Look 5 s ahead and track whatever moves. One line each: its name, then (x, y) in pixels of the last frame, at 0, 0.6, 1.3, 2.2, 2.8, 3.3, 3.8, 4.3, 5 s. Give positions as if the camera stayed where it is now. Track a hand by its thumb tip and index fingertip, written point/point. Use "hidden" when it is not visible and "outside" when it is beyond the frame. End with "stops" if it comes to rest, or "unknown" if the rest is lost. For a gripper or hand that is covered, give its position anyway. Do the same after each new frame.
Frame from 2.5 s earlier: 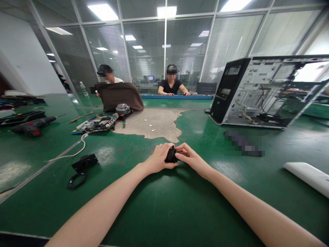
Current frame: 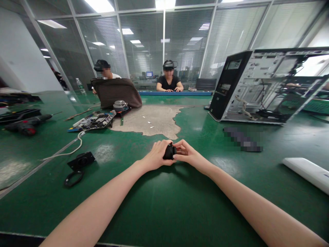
right hand: (173, 156)/(175, 149) (174, 153)/(175, 148) (174, 153)/(173, 146) (174, 153)/(175, 148) (174, 152)/(173, 146) (174, 150)/(174, 147) (173, 150)/(173, 146) (174, 149)/(173, 146) (174, 154)/(174, 146)

